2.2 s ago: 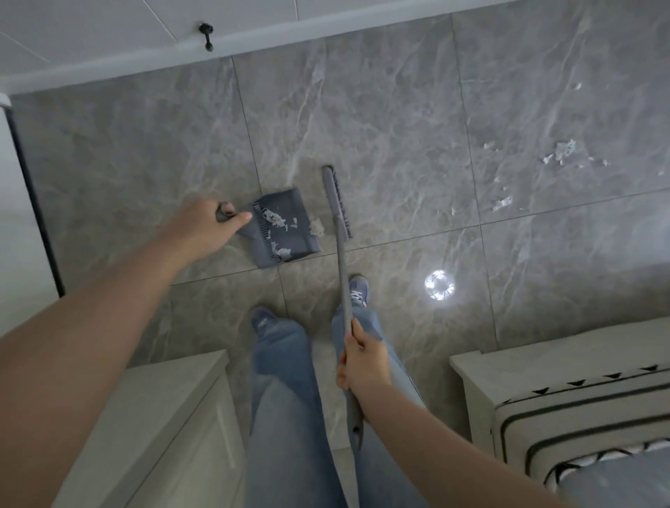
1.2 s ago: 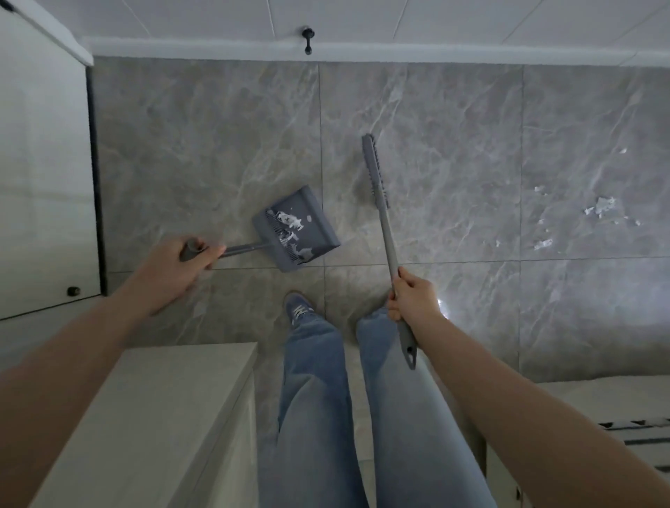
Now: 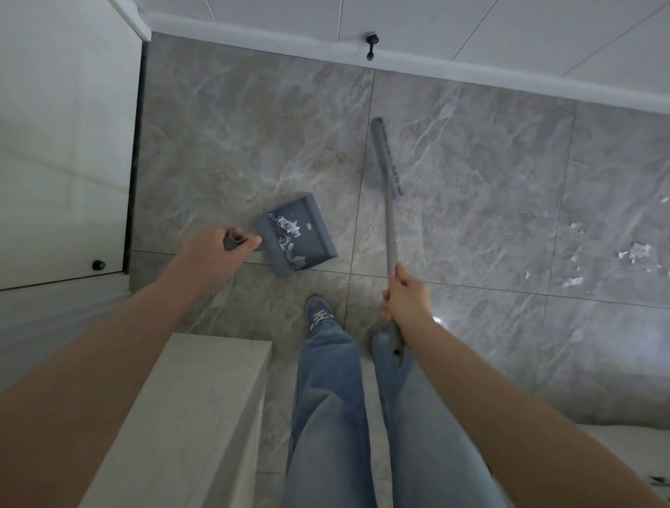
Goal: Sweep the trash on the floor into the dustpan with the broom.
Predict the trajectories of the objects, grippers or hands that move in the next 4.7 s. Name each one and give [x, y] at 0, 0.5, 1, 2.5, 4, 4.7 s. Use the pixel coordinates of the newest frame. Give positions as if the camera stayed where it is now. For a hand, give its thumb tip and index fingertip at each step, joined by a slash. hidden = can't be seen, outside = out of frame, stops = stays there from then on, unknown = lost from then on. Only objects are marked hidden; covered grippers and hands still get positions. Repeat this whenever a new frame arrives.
gray long-handled broom: [390, 220] [369, 256] [429, 269] [495, 260] [593, 298] [642, 321]
gray long-handled dustpan: [293, 236] [313, 235] [357, 229] [477, 227] [511, 249] [577, 276]
bunch of white paper scraps: [287, 235] [307, 234] [352, 226] [473, 225] [510, 242] [572, 273]
left hand: [257, 236]/[237, 258] [280, 233]/[268, 254] [348, 225]/[324, 238] [470, 218]/[444, 223] [517, 244]/[487, 248] [581, 265]/[553, 268]
right hand: [393, 278]/[395, 261] [388, 320]/[380, 310] [427, 320]/[419, 323] [484, 302]/[481, 293] [564, 352]/[576, 350] [615, 369]/[618, 360]

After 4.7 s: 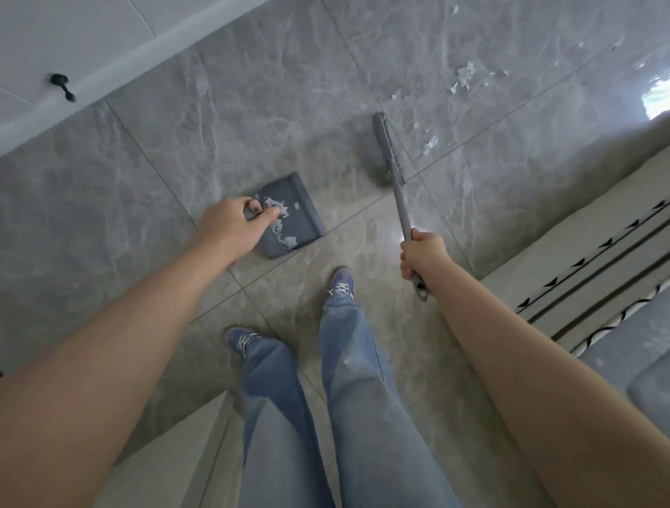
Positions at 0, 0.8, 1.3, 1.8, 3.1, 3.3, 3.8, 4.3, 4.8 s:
gray long-handled broom: [399, 194] [426, 207] [480, 176] [511, 143] [528, 248] [500, 221] [508, 218] [552, 191] [508, 107]
gray long-handled dustpan: [286, 217] [382, 176] [435, 159] [455, 133] [500, 155] [514, 161] [534, 165] [522, 136] outside
bunch of white paper scraps: [278, 218] [375, 176] [428, 158] [452, 142] [503, 149] [518, 155] [537, 162] [524, 131] outside
left hand: [277, 206]/[259, 227] [360, 166]/[341, 185] [422, 132]/[395, 154] [465, 102]/[444, 122] [500, 164]/[486, 153] [509, 175]/[497, 163] [507, 171]/[504, 159] [505, 153]/[487, 147] outside
right hand: [408, 250]/[402, 243] [433, 268]/[425, 255] [490, 245]/[480, 242] [493, 190]/[489, 183] [493, 262]/[492, 259] [457, 253]/[459, 241] [465, 249]/[470, 231] [514, 236]/[519, 233] [475, 144]/[472, 142]

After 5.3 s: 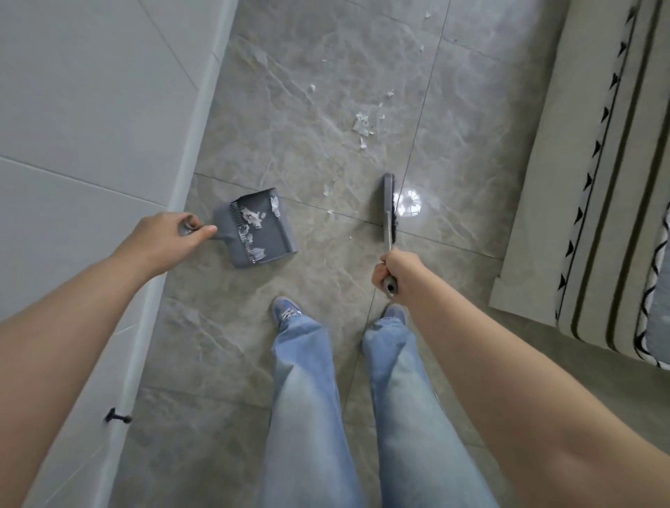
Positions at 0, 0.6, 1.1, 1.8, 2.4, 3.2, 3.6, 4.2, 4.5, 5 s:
gray long-handled broom: [388, 225] [320, 211] [264, 208] [197, 255] [198, 238] [406, 18] [410, 45] [401, 63] [368, 46] outside
gray long-handled dustpan: [255, 228] [228, 226] [180, 234] [136, 257] [140, 245] [262, 73] [336, 15] [341, 16] [323, 12] outside
bunch of white paper scraps: [250, 227] [221, 224] [174, 232] [130, 257] [135, 246] [256, 68] [331, 10] [336, 9] [322, 4] outside
left hand: [215, 226]/[197, 242] [198, 214]/[183, 228] [134, 267]/[132, 292] [96, 280]/[101, 306] [99, 275]/[105, 294] [245, 85]/[231, 105] [317, 24]/[305, 38] [312, 20]/[299, 38] [302, 16]/[287, 38] outside/[210, 6]
right hand: [391, 261]/[383, 260] [329, 263]/[332, 242] [286, 272]/[285, 251] [233, 318]/[234, 305] [233, 285]/[228, 283] [418, 91]/[410, 83] [411, 112]/[398, 106] [392, 124]/[386, 114] [370, 128]/[358, 111] [362, 28]/[356, 24]

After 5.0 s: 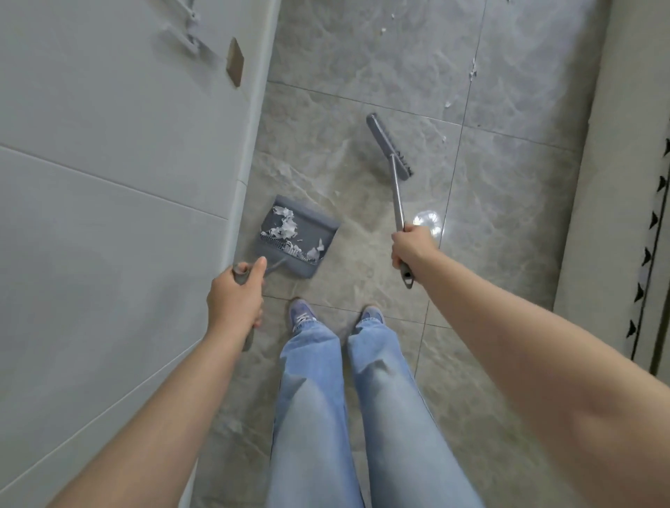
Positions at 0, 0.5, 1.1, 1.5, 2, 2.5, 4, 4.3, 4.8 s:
gray long-handled broom: [396, 189] [318, 240] [326, 239] [432, 215] [422, 244] [510, 247] [558, 238] [619, 164] [562, 82]
gray long-handled dustpan: [296, 237] [270, 229] [275, 229] [320, 226] [363, 220] [471, 210] [592, 194] [580, 150] [494, 33]
bunch of white paper scraps: [288, 233] [261, 224] [268, 220] [320, 216] [362, 210] [473, 201] [595, 186] [582, 140] [494, 20]
left hand: [263, 258]/[258, 280] [241, 226]/[240, 245] [256, 234]/[247, 252] [312, 225]/[293, 237] [345, 215]/[325, 226] [445, 208]/[425, 215] [575, 215]/[579, 218] [552, 131]/[535, 141] [471, 12]/[459, 18]
right hand: [399, 240]/[392, 233] [351, 302]/[345, 291] [357, 315]/[349, 298] [439, 269]/[429, 260] [407, 317]/[405, 305] [493, 318]/[491, 298] [543, 296]/[531, 283] [593, 223]/[590, 208] [551, 121]/[543, 115]

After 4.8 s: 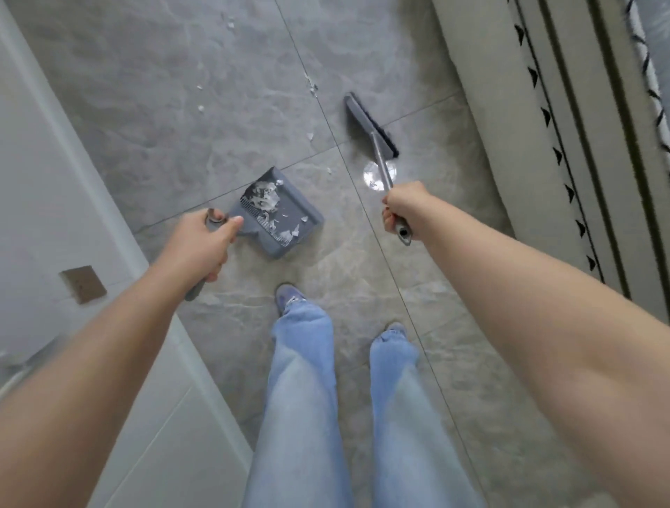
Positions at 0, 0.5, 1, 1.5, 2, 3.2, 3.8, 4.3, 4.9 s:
gray long-handled broom: [381, 162] [311, 181] [276, 192] [302, 180] [237, 115] [174, 226] [169, 62] [157, 13] outside
gray long-handled dustpan: [275, 213] [239, 196] [233, 186] [243, 165] [180, 221] [133, 288] [79, 172] [77, 54] outside
bunch of white paper scraps: [266, 202] [223, 182] [224, 181] [235, 156] [162, 219] [115, 288] [54, 169] [54, 50] outside
left hand: [238, 213]/[230, 233] [233, 191]/[221, 208] [229, 203]/[217, 220] [237, 195]/[225, 212] [168, 284]/[172, 309] [150, 309]/[149, 331] [74, 188]/[79, 206] [41, 72]/[48, 95] outside
right hand: [395, 207]/[384, 201] [339, 242]/[329, 233] [317, 281]/[306, 255] [359, 246]/[336, 237] [299, 146]/[290, 152] [243, 267]/[231, 259] [221, 113]/[220, 114] [220, 51]/[207, 59] [210, 26]/[194, 30]

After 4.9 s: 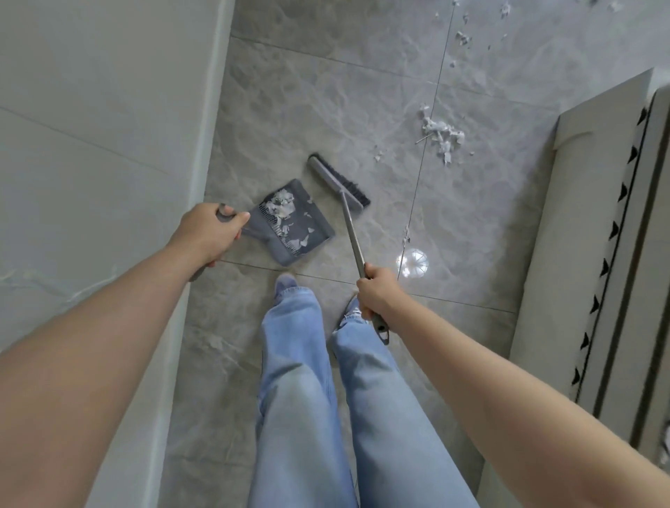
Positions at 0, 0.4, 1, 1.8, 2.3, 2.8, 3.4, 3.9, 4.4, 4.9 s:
gray long-handled broom: [350, 228] [398, 241] [416, 250] [492, 282] [541, 321] [554, 309] [538, 320] [518, 266] [476, 168] [367, 65]
gray long-handled dustpan: [289, 222] [310, 178] [406, 201] [498, 236] [563, 268] [567, 269] [555, 257] [513, 192] [395, 58] [347, 16]
bunch of white paper scraps: [281, 211] [305, 169] [402, 188] [499, 227] [564, 260] [568, 260] [555, 249] [511, 186] [391, 50] [342, 9]
left hand: [248, 211]/[238, 236] [298, 185]/[273, 197] [405, 198]/[390, 201] [474, 224]/[452, 224] [541, 253]/[528, 253] [535, 250]/[527, 254] [535, 249]/[522, 252] [482, 188]/[458, 187] [347, 34]/[320, 41] [323, 6]/[300, 16]
right hand: [369, 286]/[356, 283] [395, 331]/[393, 304] [381, 302]/[381, 284] [461, 351]/[465, 333] [508, 373]/[509, 355] [525, 358]/[518, 337] [504, 371]/[506, 352] [488, 331]/[496, 308] [446, 211]/[448, 195] [335, 123]/[329, 110]

